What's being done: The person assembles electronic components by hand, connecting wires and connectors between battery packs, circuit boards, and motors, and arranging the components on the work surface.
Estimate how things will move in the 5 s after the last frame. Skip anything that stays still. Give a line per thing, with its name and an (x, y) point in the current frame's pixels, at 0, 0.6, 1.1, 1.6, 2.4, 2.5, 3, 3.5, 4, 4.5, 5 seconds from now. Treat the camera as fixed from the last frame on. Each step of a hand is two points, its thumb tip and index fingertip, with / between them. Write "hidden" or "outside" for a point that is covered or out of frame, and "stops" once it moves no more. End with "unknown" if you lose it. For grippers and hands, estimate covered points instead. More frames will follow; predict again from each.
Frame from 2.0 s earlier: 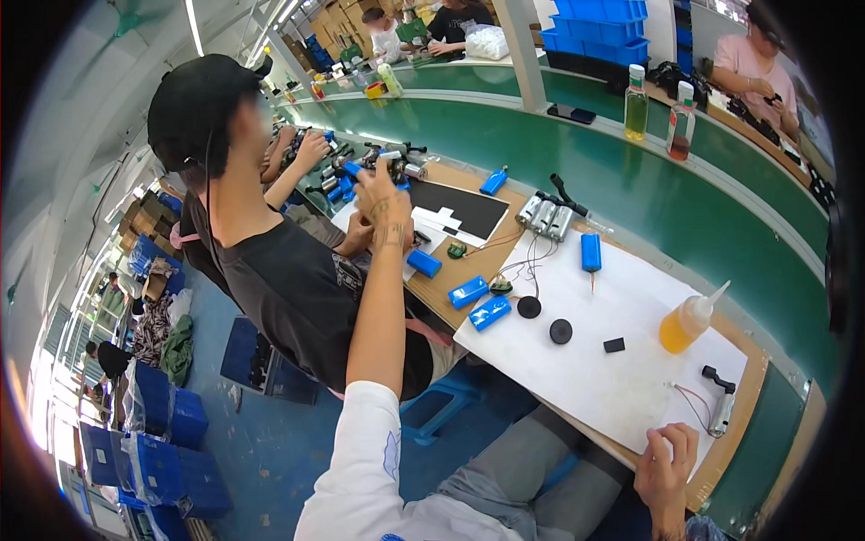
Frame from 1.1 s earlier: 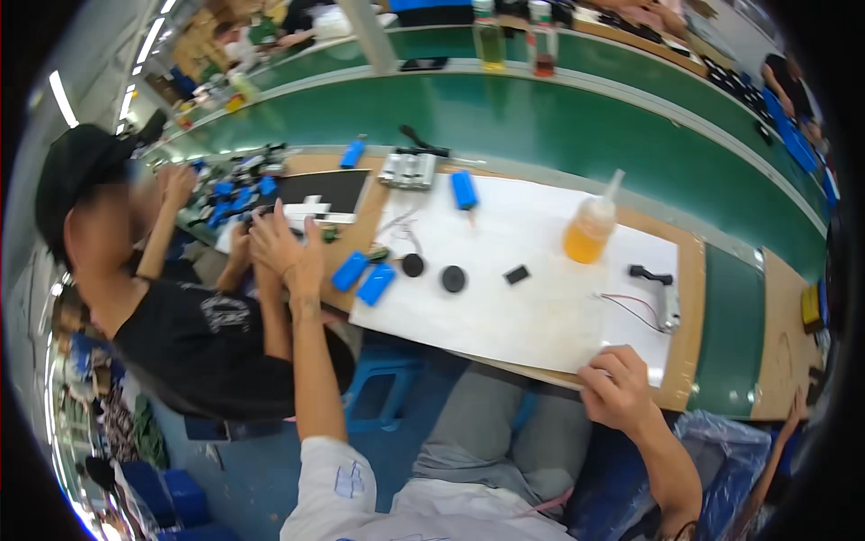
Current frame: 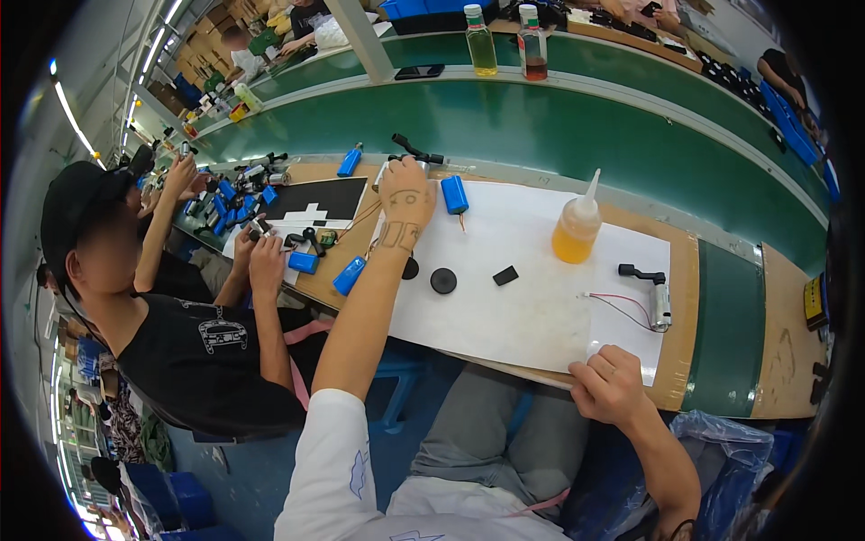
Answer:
silver motor with black crank arm: (420, 166) (426, 156) (261, 101) (501, 208) (553, 282) (558, 283) (543, 278) stops
blue battery pack: (349, 276) (352, 262) (357, 244) (579, 373) (616, 373) (630, 365) (585, 364) (570, 369) (580, 366) (611, 364) (599, 346)
round black cap with green circuit board: hidden hidden (340, 245) (550, 368) (579, 354) (584, 358) (532, 348) (555, 350) (553, 344) (547, 354) (533, 336)
left hand: (428, 183)/(411, 173) (446, 168)/(427, 171) (256, 91)/(284, 103) (502, 186)/(515, 197) (562, 292)/(554, 267) (569, 308)/(557, 281) (538, 366)/(534, 331) (533, 372)/(543, 346) (542, 376)/(553, 346) (557, 373)/(568, 338) (549, 359)/(558, 320)
right hand: (582, 380)/(578, 369) (582, 382)/(582, 376) (572, 354)/(560, 337) (552, 381)/(560, 373) (607, 352)/(609, 368) (608, 341)/(607, 351) (557, 359)/(559, 350) (549, 366)/(548, 358) (557, 368)/(560, 366) (579, 359)/(589, 351) (573, 349)/(575, 328)

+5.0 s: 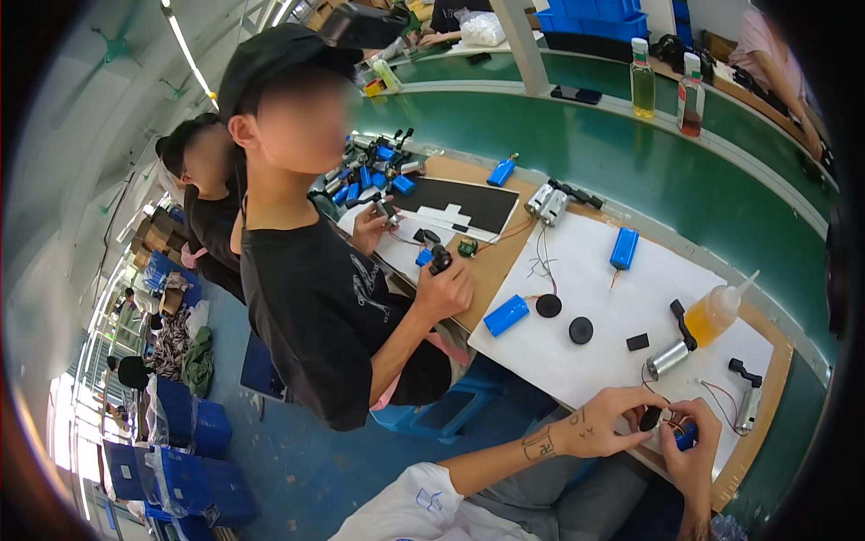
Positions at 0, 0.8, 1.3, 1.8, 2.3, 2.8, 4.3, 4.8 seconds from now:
blue battery pack: (685, 434) (692, 408) (684, 384) stops
left hand: (643, 436)/(664, 401) (648, 435)/(654, 399) (642, 436)/(655, 407) (639, 439)/(659, 411) (636, 438)/(651, 410) (629, 441)/(653, 415) (645, 420)/(650, 408) (646, 444)/(667, 403)
right hand: (665, 431)/(675, 411) (668, 432)/(671, 424) (671, 429)/(676, 422) (660, 432)/(661, 431) (649, 432)/(645, 434) (655, 439)/(647, 443) (657, 435)/(666, 417) (660, 431)/(667, 417)

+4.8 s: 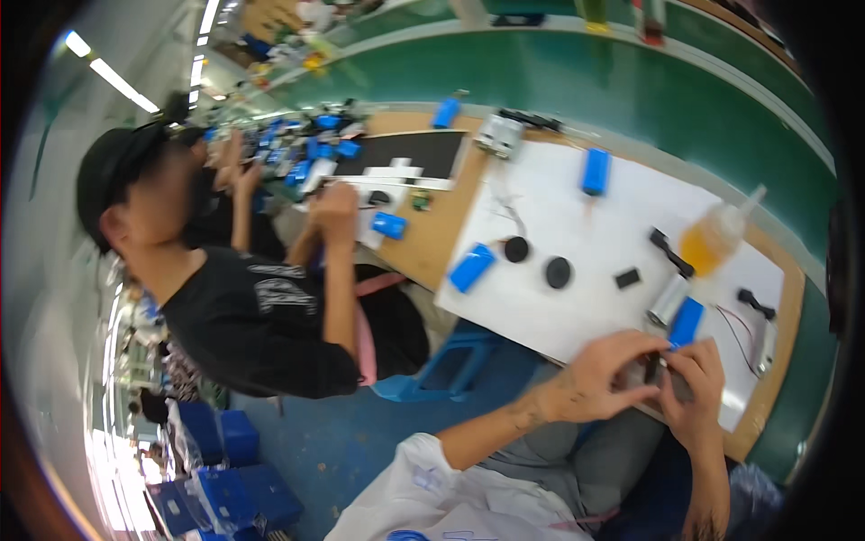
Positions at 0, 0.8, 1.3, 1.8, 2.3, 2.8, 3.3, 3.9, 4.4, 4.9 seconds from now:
silver motor with black crank arm: (668, 299) (668, 299) (668, 299) (668, 299) (668, 299) (668, 299) (668, 299) (668, 299) (668, 299) (660, 259)
round black cap with green circuit board: (651, 368) (655, 373) (648, 367) (647, 369) (645, 384) (628, 398) (615, 392) (615, 355) (595, 322) (590, 327)
left hand: (649, 391)/(666, 342) (648, 394)/(667, 354) (634, 396)/(657, 356) (637, 396)/(661, 353) (631, 411)/(651, 379) (620, 410)/(644, 371) (616, 404)/(637, 364) (614, 370)/(639, 333) (633, 319)/(633, 277) (667, 264)/(670, 219)
right hand: (664, 372)/(668, 357) (663, 382)/(668, 367) (660, 378)/(666, 366) (662, 378)/(667, 365) (657, 395)/(666, 387) (644, 398)/(649, 386) (645, 395)/(649, 382) (679, 363)/(685, 353) (690, 363)/(699, 345) (689, 329)/(699, 311)

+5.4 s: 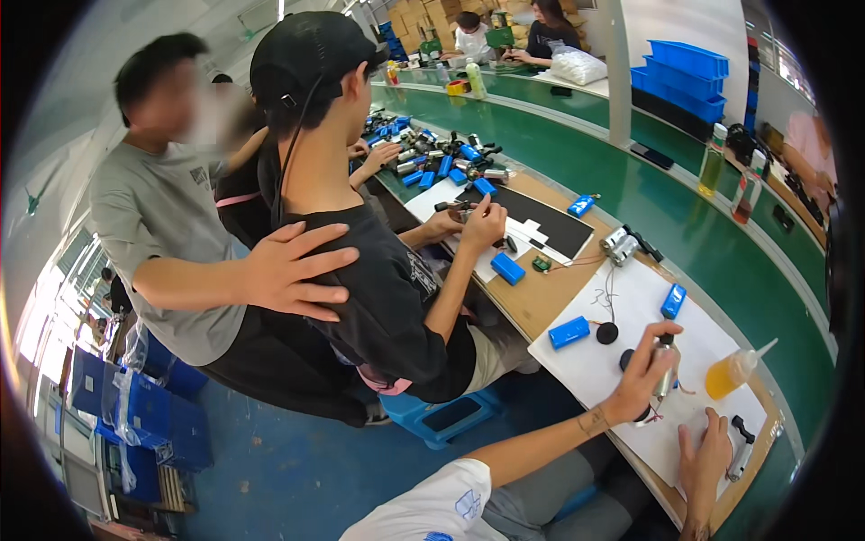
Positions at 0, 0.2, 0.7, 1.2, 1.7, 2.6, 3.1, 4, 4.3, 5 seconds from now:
silver motor with black crank arm: (662, 369) (657, 369) (655, 355) (625, 365) (638, 349) (688, 376) (754, 472) (754, 468) (756, 449) (749, 451)
blue battery pack: (669, 404) (655, 394) (672, 376) (648, 381) (674, 277) (679, 297) stops
left hand: (670, 355)/(676, 326) (664, 357)/(670, 330) (642, 335)/(649, 314) (611, 356)/(615, 332) (627, 346)/(624, 319) (670, 395)/(683, 343) (675, 392)/(689, 383) (690, 404)/(693, 399) (684, 397)/(686, 394) (633, 355)/(633, 353)
right hand: (689, 431)/(710, 413) (688, 419)/(696, 418) (695, 416)/(699, 409) (641, 397)/(647, 378) (666, 281)/(687, 261) (659, 390)/(695, 343) (761, 453)/(765, 437) (754, 476)/(766, 459) (738, 452)/(762, 431) (733, 462)/(753, 437)

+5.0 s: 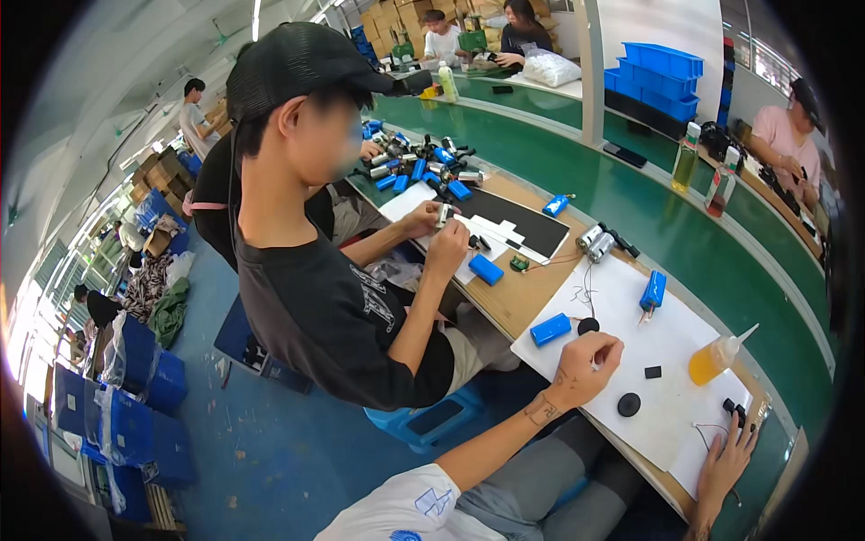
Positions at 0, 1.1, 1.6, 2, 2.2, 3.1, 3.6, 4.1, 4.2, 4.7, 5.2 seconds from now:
round black cap with green circuit board: (629, 404) (629, 404) (629, 404) (629, 404) (629, 404) (618, 398) (610, 362) (629, 398) (629, 391) (629, 391) (681, 400)
round black cap: (614, 351) (614, 351) (614, 351) (614, 351) (614, 351) (614, 351) (614, 351) (614, 351) (614, 351) (625, 358) (641, 371)
left hand: (615, 346)/(614, 345) (619, 363)/(617, 362) (598, 348)/(597, 352) (590, 348)/(588, 350) (611, 358)/(610, 362) (614, 413)/(626, 383) (603, 367)/(615, 345) (624, 411)/(635, 383) (619, 398)/(629, 370) (627, 370)/(627, 344) (642, 378)/(647, 359)
right hand: (724, 443)/(741, 417) (741, 446)/(758, 427) (725, 450)/(750, 430) (708, 445)/(734, 417) (717, 451)/(742, 419) (684, 431)/(693, 406) (639, 445)/(644, 431) (638, 445)/(643, 431) (639, 445)/(644, 432) (621, 415)/(639, 388) (682, 404)/(676, 383)

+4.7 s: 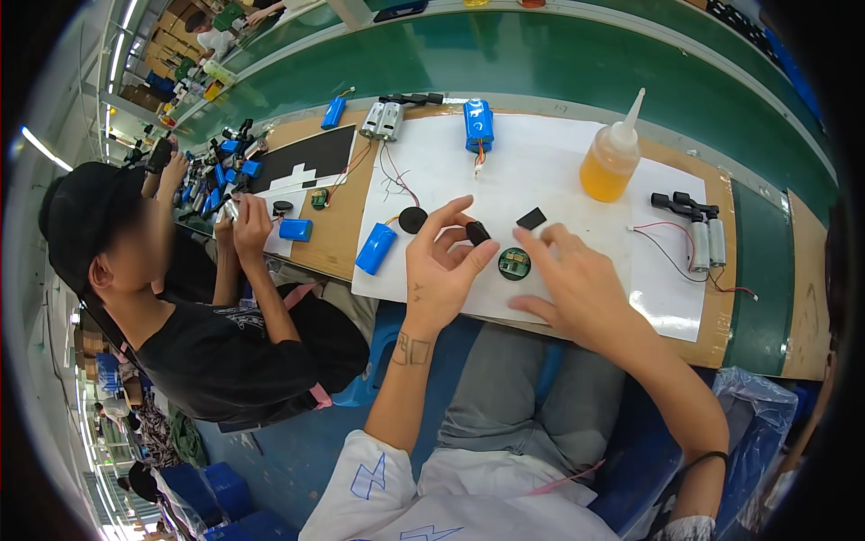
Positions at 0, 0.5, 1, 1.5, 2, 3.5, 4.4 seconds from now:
round black cap with green circuit board: (514, 264) (598, 238) (593, 239) (590, 240) (584, 248) (575, 250) (553, 258)
round black cap: (477, 234) (514, 233) (509, 237) (508, 239) (507, 239) (506, 237) (483, 236)
left hand: (494, 242)/(477, 211) (524, 239)/(522, 210) (513, 240)/(519, 215) (513, 242)/(518, 215) (510, 242)/(515, 217) (513, 240)/(519, 220) (485, 237)/(483, 216)
right hand: (526, 293)/(527, 252) (603, 240)/(580, 217) (594, 240)/(575, 219) (591, 250)/(573, 217) (584, 253)/(565, 230) (578, 258)/(559, 241) (555, 265)/(535, 245)

